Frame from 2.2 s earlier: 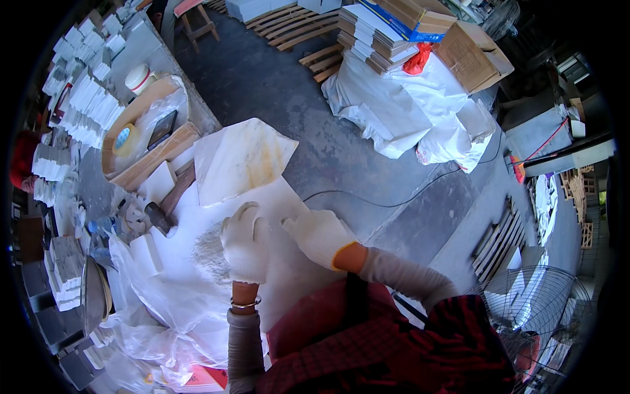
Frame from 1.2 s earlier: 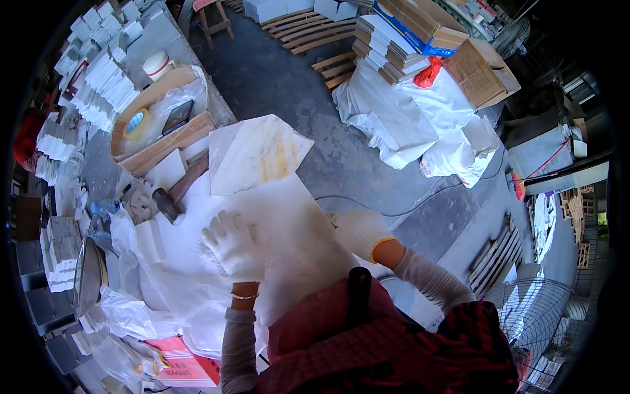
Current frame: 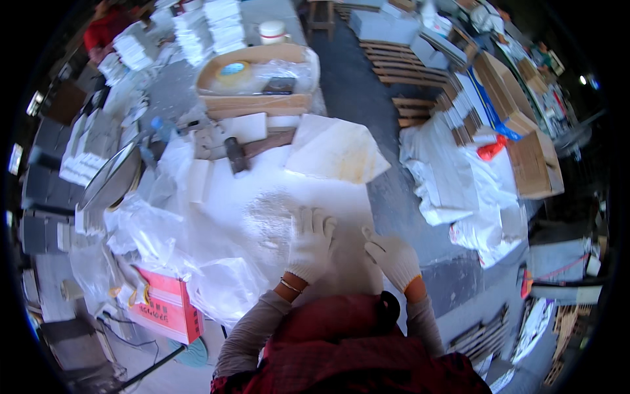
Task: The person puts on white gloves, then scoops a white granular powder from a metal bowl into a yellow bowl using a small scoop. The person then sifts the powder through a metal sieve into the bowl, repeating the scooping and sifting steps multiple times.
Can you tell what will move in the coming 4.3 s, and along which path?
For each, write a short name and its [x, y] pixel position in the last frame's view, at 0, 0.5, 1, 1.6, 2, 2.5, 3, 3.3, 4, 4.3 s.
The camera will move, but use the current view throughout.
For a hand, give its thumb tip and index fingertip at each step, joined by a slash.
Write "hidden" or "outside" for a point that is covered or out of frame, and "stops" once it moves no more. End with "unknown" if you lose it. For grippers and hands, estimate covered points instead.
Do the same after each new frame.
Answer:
round metal sieve: [111, 177] [111, 177] [117, 176] [176, 176] [259, 197] [313, 196] [282, 196] [278, 198] [221, 213] [219, 195]
white bowl: hidden [103, 174] [115, 174] [169, 167] [260, 198] [315, 203] [290, 204] [286, 207] [230, 219] [226, 207]
translucent plastic sheet: [192, 251] [153, 234] [119, 217] [119, 217] [119, 217] [119, 217] [136, 241] [138, 244] [152, 259] [172, 258]
left hand: [336, 241]/[331, 218] [235, 211]/[217, 193] [93, 193]/[107, 201] [147, 238]/[166, 237] [219, 250]/[230, 246] [185, 239]/[168, 226] [158, 284]/[146, 283] [181, 227]/[169, 235] [159, 295]/[168, 293] [167, 302]/[173, 303]
right hand: [372, 253]/[367, 238] [352, 257]/[345, 249] [314, 257]/[309, 247] [260, 189]/[269, 155] [318, 171]/[333, 146] [350, 201]/[342, 194] [328, 195]/[321, 190] [326, 202]/[319, 196] [276, 206]/[270, 201] [262, 205]/[253, 201]

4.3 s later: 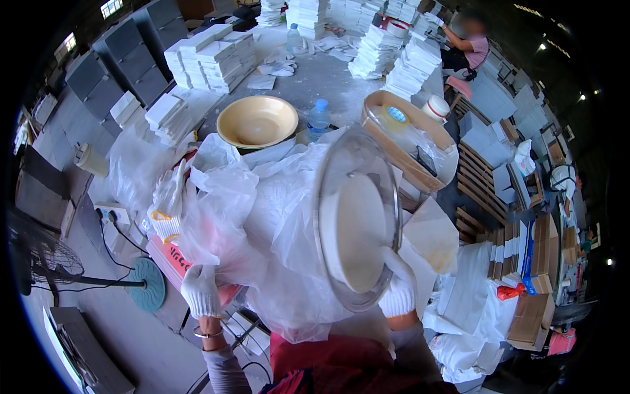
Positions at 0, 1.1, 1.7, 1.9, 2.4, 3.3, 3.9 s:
round metal sieve: [356, 219] [349, 204] [323, 194] [324, 199] [277, 213] [268, 210] [272, 210]
white bowl: [356, 232] [355, 220] [327, 206] [328, 210] [281, 223] [277, 218] [179, 178]
translucent plastic sheet: [261, 236] [246, 238] [267, 251] [265, 252] [268, 279] [276, 274] [276, 274]
left hand: [206, 265]/[209, 269] [334, 251]/[333, 242] [271, 234]/[272, 224] [226, 213]/[221, 198] [211, 218]/[208, 206] [238, 205]/[231, 206] [145, 199]/[149, 205]
right hand: [386, 251]/[376, 241] [395, 240]/[385, 229] [359, 221]/[352, 220] [362, 225]/[356, 226] [317, 227]/[317, 236] [305, 220]/[303, 230] [339, 230]/[332, 224]

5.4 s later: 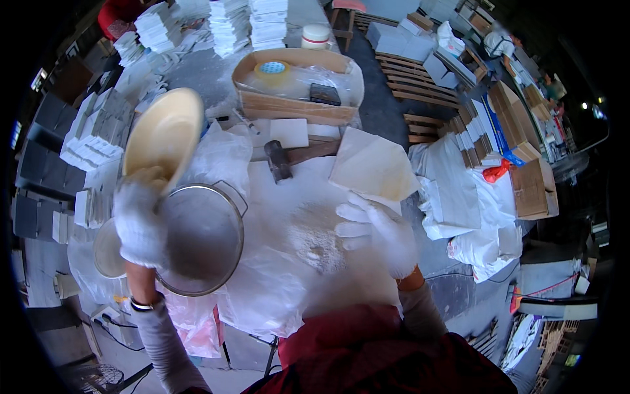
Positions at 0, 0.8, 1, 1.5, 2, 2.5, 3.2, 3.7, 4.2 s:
yellow bowl: [163, 140] [382, 235] [392, 228] [378, 231] [365, 230] [353, 233] [335, 234] [228, 196] [172, 227]
heap of white powder: [317, 241] [317, 241] [317, 241] [317, 241] [320, 242] [316, 243] [326, 235] [224, 201] [183, 239]
left hand: [154, 204]/[153, 194] [324, 263]/[301, 231] [289, 268]/[266, 243] [284, 293]/[268, 272] [306, 226]/[292, 208] [358, 233]/[339, 213] [322, 301]/[319, 289] [294, 306]/[289, 299] [277, 316]/[271, 308]
right hand: [369, 207]/[347, 198] [412, 244]/[404, 235] [414, 236]/[416, 224] [400, 235]/[410, 211] [381, 239]/[390, 218] [370, 246]/[369, 231] [362, 240]/[355, 229] [257, 193]/[253, 185] [185, 216]/[162, 198]

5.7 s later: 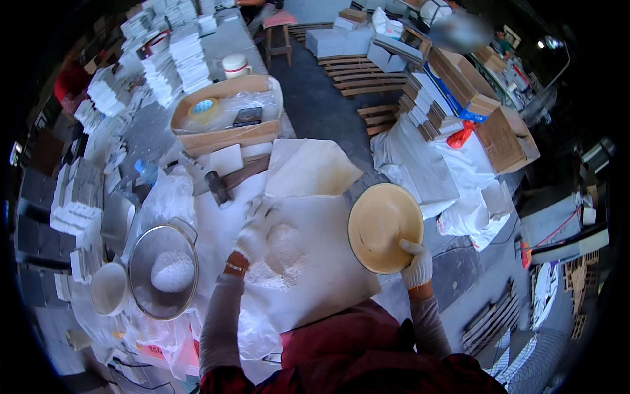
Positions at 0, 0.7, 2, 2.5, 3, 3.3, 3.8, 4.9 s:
yellow bowl: [385, 229] [372, 231] [315, 219] [300, 236] [320, 228] [332, 222] [306, 234] [159, 242]
left hand: [281, 231]/[277, 212] [297, 262]/[296, 243] [275, 252]/[249, 236] [310, 234]/[287, 222] [265, 231]/[260, 216] [290, 267]/[279, 248] [313, 236]/[290, 225] [244, 330]/[238, 320]
right hand: [403, 242]/[401, 229] [394, 243]/[391, 231] [330, 222]/[329, 184] [317, 241]/[320, 223] [344, 228]/[340, 214] [355, 222]/[352, 208] [327, 240]/[325, 225] [174, 227]/[172, 215]

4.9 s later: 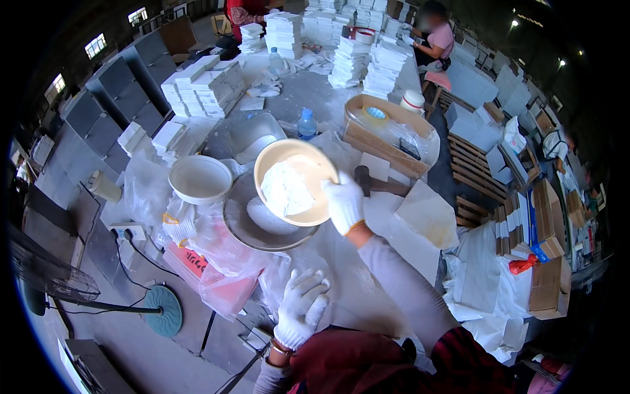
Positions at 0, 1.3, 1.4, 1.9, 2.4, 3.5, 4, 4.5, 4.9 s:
yellow bowl: [296, 182] [434, 244] [440, 254] [440, 275] [434, 274] [410, 241] [399, 248] [419, 233] [339, 176]
left hand: [326, 300]/[328, 289] [385, 299]/[390, 274] [388, 274]/[391, 251] [386, 304]/[395, 280] [385, 262]/[387, 245] [374, 254]/[364, 236] [411, 258]/[402, 240] [423, 299]/[427, 275] [381, 300]/[380, 281]
right hand: [324, 182]/[325, 173] [446, 261]/[444, 250] [450, 271]/[447, 261] [453, 291]/[451, 281] [449, 290]/[445, 281] [435, 242]/[443, 222] [422, 256]/[425, 247] [444, 238]/[441, 231] [370, 178]/[370, 170]

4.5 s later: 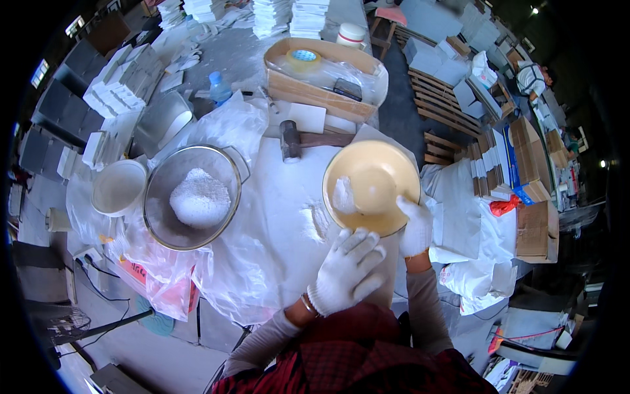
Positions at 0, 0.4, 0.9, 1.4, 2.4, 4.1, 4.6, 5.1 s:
yellow bowl: [371, 189] [256, 140] [193, 153] [259, 195] [91, 199] [124, 161] stops
translucent plastic sheet: [224, 254] [224, 254] [224, 254] [224, 254] [224, 254] [255, 247] [235, 250] [231, 253]
left hand: [378, 277]/[380, 249] [322, 288]/[318, 263] [268, 288]/[265, 268] [225, 250]/[237, 250] [90, 222]/[102, 219] [282, 111]/[289, 106] [281, 117]/[282, 117] [226, 138]/[224, 136]
right hand: [401, 196]/[398, 186] [282, 139]/[285, 127] [218, 152]/[197, 122] [287, 191]/[283, 184] [299, 128]/[327, 113] [319, 127]/[326, 125] [327, 128]/[323, 124] [326, 118]/[329, 112]

